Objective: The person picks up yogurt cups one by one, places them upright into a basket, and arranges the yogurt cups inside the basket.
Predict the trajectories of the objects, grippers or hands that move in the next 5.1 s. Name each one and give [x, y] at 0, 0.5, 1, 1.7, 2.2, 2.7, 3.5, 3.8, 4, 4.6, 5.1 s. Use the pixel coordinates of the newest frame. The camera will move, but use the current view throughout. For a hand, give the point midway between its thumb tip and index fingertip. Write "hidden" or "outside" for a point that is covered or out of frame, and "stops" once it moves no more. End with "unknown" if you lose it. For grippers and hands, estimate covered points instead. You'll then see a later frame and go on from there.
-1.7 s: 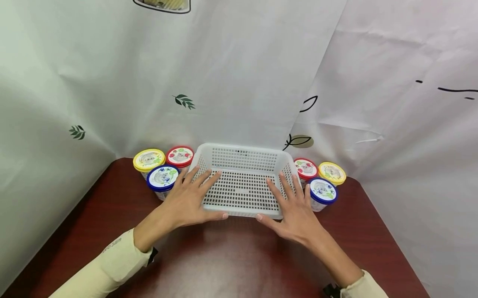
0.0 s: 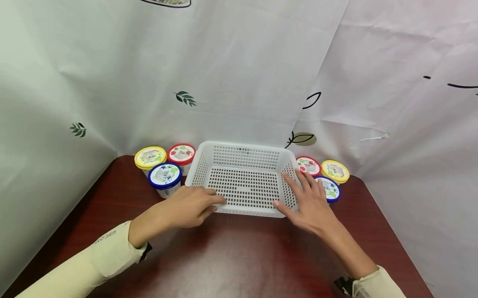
right hand: [278, 188] [287, 186] [302, 179] [312, 185] [313, 190] [314, 191] [314, 197] [315, 198] [317, 197] [324, 191] [325, 186]

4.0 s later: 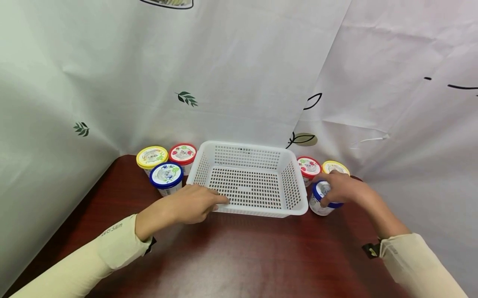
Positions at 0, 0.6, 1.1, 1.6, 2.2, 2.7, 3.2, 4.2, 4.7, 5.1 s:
yogurt cup with blue-rimmed lid: [325, 198] [331, 192] [331, 188] [330, 179] [322, 171] [307, 169] [296, 173] [283, 185] [281, 191] [280, 193]
right hand: [317, 197] [324, 191] [325, 186] [325, 177] [315, 170] [299, 170] [287, 174] [273, 186] [270, 191] [269, 193]

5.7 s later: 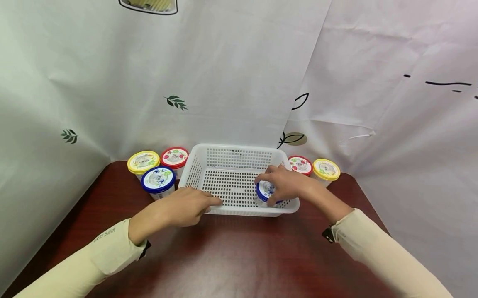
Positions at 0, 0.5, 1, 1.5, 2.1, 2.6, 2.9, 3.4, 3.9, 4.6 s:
right hand: [258, 196] [257, 198] [257, 197] [257, 198] [256, 197] [258, 194] [260, 192] [267, 184] [276, 179] [288, 174]

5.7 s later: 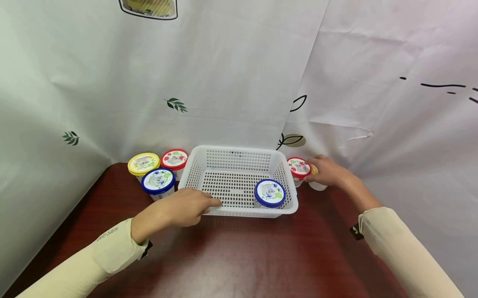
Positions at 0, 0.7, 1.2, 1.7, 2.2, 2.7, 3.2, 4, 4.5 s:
yogurt cup with yellow-rimmed lid: [322, 175] [322, 175] [322, 175] [322, 175] [322, 175] [326, 175] [328, 174] [327, 167] [321, 161]
right hand: [303, 173] [310, 171] [313, 172] [313, 170] [312, 170] [316, 169] [319, 168] [315, 161] [309, 156]

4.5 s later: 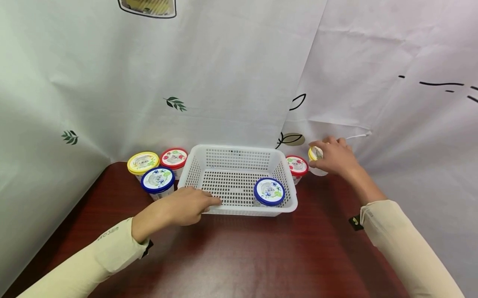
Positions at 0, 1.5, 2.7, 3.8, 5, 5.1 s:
yogurt cup with yellow-rimmed lid: [320, 160] [301, 152] [279, 152] [268, 163] [265, 168] [264, 168]
right hand: [309, 155] [291, 147] [267, 151] [256, 162] [251, 166] [251, 166]

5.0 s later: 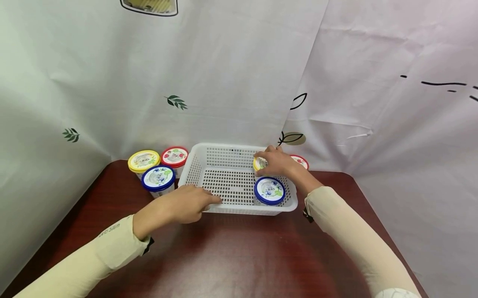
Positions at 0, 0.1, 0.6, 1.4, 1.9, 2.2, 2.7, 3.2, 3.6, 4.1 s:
right hand: [252, 165] [252, 166] [251, 165] [251, 165] [252, 159] [258, 153] [270, 149] [279, 149] [284, 156] [285, 161]

